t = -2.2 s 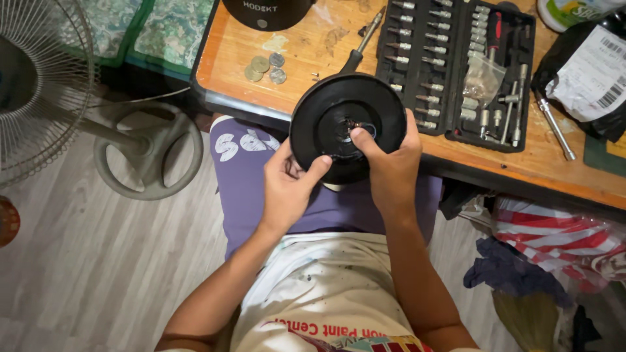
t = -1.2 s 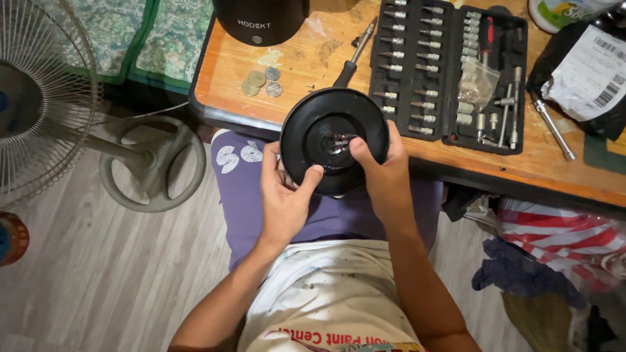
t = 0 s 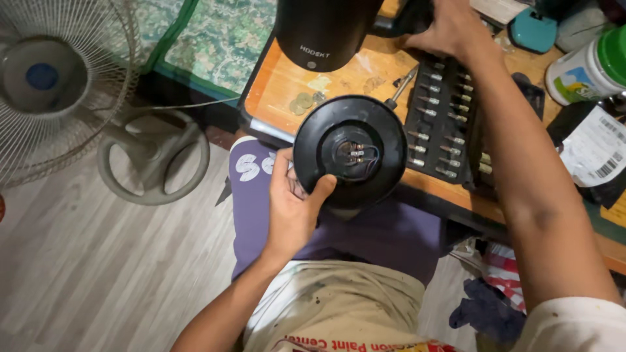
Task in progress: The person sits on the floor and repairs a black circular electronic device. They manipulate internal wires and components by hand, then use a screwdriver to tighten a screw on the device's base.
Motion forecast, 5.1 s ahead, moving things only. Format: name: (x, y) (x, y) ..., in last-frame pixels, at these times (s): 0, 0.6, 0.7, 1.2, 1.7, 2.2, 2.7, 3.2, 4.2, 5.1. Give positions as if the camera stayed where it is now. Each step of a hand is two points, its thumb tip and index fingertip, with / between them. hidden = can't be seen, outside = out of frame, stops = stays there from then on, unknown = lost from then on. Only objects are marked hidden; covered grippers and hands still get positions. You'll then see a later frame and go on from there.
round black kettle base with cord: (350, 152) (346, 146) (351, 145) (392, 166) (391, 170) (395, 173) (393, 168) (392, 170) stops
black plastic cover with white sticker: (416, 14) (443, 8) (495, 18) (553, 168) (520, 174) (519, 178) (504, 203) (514, 202) (403, 188) (401, 190)
left hand: (333, 177)/(313, 153) (328, 173)/(309, 151) (332, 174)/(314, 148) (370, 187)/(359, 160) (366, 190)/(356, 154) (367, 190)/(354, 157) (365, 186)/(351, 152) (364, 187)/(349, 151) (363, 190)/(350, 151) (363, 196)/(349, 155)
right hand: (405, 47)/(416, 5) (431, 26)/outside (474, 19)/(477, 14) outside/(529, 120) (603, 168)/(499, 121) (595, 169)/(502, 122) (584, 191)/(502, 129) (594, 199)/(477, 161) (414, 219)/(389, 150) (423, 202)/(381, 159)

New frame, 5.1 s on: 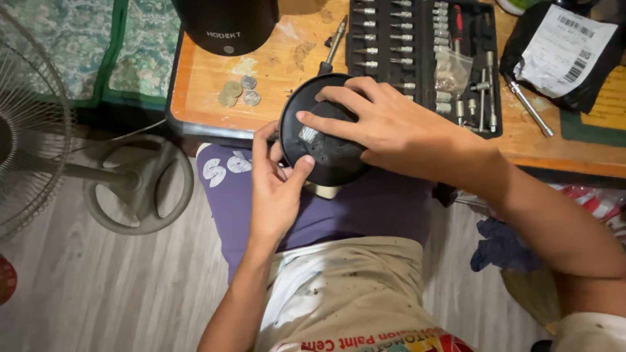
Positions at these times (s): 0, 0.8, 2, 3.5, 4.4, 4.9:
round black kettle base with cord: (333, 129) (342, 112) (334, 104) (335, 103) (331, 97) (351, 100)
black plastic cover with white sticker: (333, 143) (352, 123) (344, 107) (346, 106) (344, 99) (367, 107)
left hand: (310, 159)/(284, 122) (330, 156)/(300, 119) (329, 141)/(293, 97) (327, 143)/(290, 93) (315, 139)/(298, 100) (339, 164)/(323, 117)
right hand: (370, 148)/(302, 117) (376, 126)/(330, 113) (374, 130)/(316, 89) (371, 128)/(315, 82) (370, 133)/(317, 77) (383, 126)/(350, 112)

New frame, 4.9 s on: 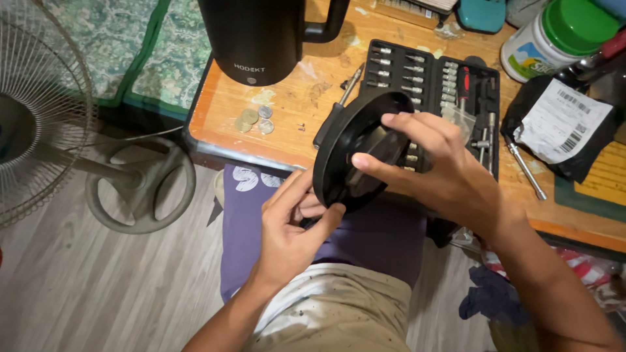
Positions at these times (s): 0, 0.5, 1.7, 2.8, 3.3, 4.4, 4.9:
round black kettle base with cord: (362, 150) (363, 151) (369, 154) (383, 149) (361, 144) (365, 150) (369, 159)
black plastic cover with white sticker: (376, 158) (373, 159) (378, 162) (393, 164) (388, 161) (396, 211) (399, 219)
left hand: (342, 208)/(333, 162) (342, 210)/(334, 158) (341, 203)/(340, 167) (360, 193)/(357, 125) (337, 172)/(333, 127) (346, 179)/(329, 136) (347, 194)/(332, 137)
right hand: (389, 177)/(359, 163) (386, 172)/(352, 156) (400, 180)/(353, 159) (406, 152)/(435, 125) (413, 152)/(430, 145) (390, 171)/(387, 142) (389, 179)/(389, 147)

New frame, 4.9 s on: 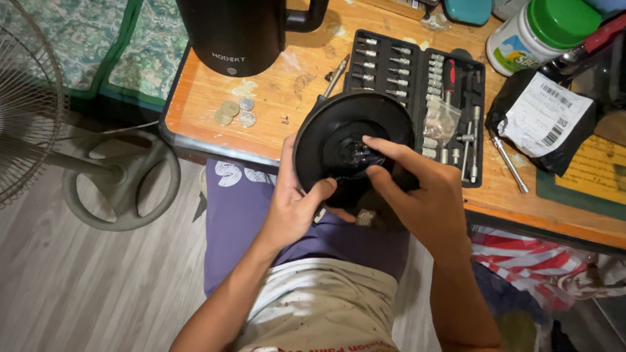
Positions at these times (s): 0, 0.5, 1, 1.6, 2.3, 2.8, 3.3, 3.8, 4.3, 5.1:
black plastic cover with white sticker: (383, 206) (380, 213) (388, 219) (385, 211) (389, 199) (416, 213) (387, 209) (389, 211) (392, 219) (392, 221)
left hand: (332, 183)/(317, 127) (326, 184)/(311, 129) (329, 169)/(342, 161) (334, 156)/(343, 144) (333, 155)/(345, 143) (328, 168)/(345, 156) (325, 168)/(334, 155) (323, 168)/(325, 153) (328, 170)/(334, 155) (329, 164)/(338, 151)
right hand: (374, 167)/(373, 136) (363, 166)/(370, 134) (370, 169)/(378, 132) (369, 165)/(374, 131) (359, 200)/(369, 161) (412, 180)/(415, 175) (358, 172)/(362, 135) (359, 173)/(359, 149) (371, 178)/(370, 147) (374, 176)/(373, 153)

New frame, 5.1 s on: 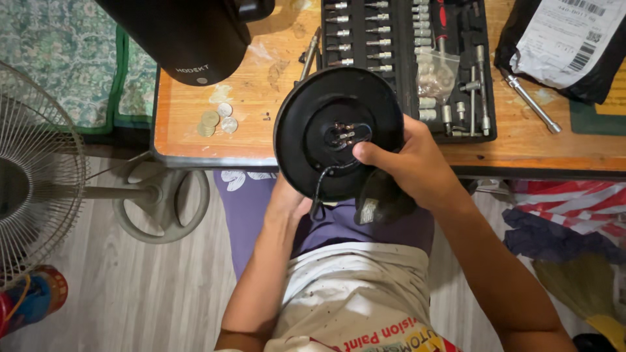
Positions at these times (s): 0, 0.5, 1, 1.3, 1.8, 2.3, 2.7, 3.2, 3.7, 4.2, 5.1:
round black kettle base with cord: (338, 134) (345, 67) (381, 23) (390, 18) (385, 14) (363, 3) (358, 8) (351, 8) (353, 6) outside outside
black plastic cover with white sticker: (386, 197) (430, 126) (394, 17) (399, 15) (395, 12) outside outside outside outside outside (339, 2)
left hand: (315, 144)/(325, 126) (327, 80)/(343, 64) (362, 26)/(384, 17) (373, 27)/(389, 21) (366, 18)/(387, 5) (342, 6)/outside (339, 15)/(358, 5) (337, 17)/(354, 8) (333, 16)/(352, 8) (319, 6)/outside (312, 9)/outside
right hand: (356, 151)/(354, 123) (434, 56)/(440, 49) outside outside (385, 69)/outside (369, 50)/outside (363, 44)/outside (361, 38)/outside (359, 42)/outside (335, 39)/outside (348, 0)/outside

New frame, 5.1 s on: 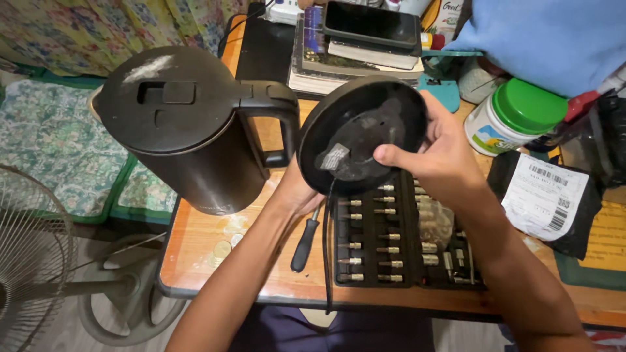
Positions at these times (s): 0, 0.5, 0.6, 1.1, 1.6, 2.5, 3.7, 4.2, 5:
round black kettle base with cord: (362, 136) (377, 114) (377, 114) (373, 113) (383, 135) (437, 217) (446, 178) (409, 221) (221, 282)
black plastic cover with white sticker: (364, 143) (373, 119) (374, 119) (372, 118) hidden hidden (447, 180) (409, 220) (222, 280)
left hand: (339, 142)/(353, 122) (352, 132)/(351, 106) (353, 132)/(350, 107) (361, 139)/(351, 115) (366, 154)/(349, 125) (394, 207)/(390, 212) (418, 204)/(401, 136) (381, 243)/(364, 197) (199, 304)/(211, 291)
right hand: (378, 151)/(385, 97) (387, 130)/(402, 86) (386, 130)/(399, 86) (377, 146)/(404, 91) (384, 147)/(424, 107) (466, 212)/(487, 214) (464, 191)/(491, 161) (429, 232)/(443, 195) (271, 237)/(270, 224)

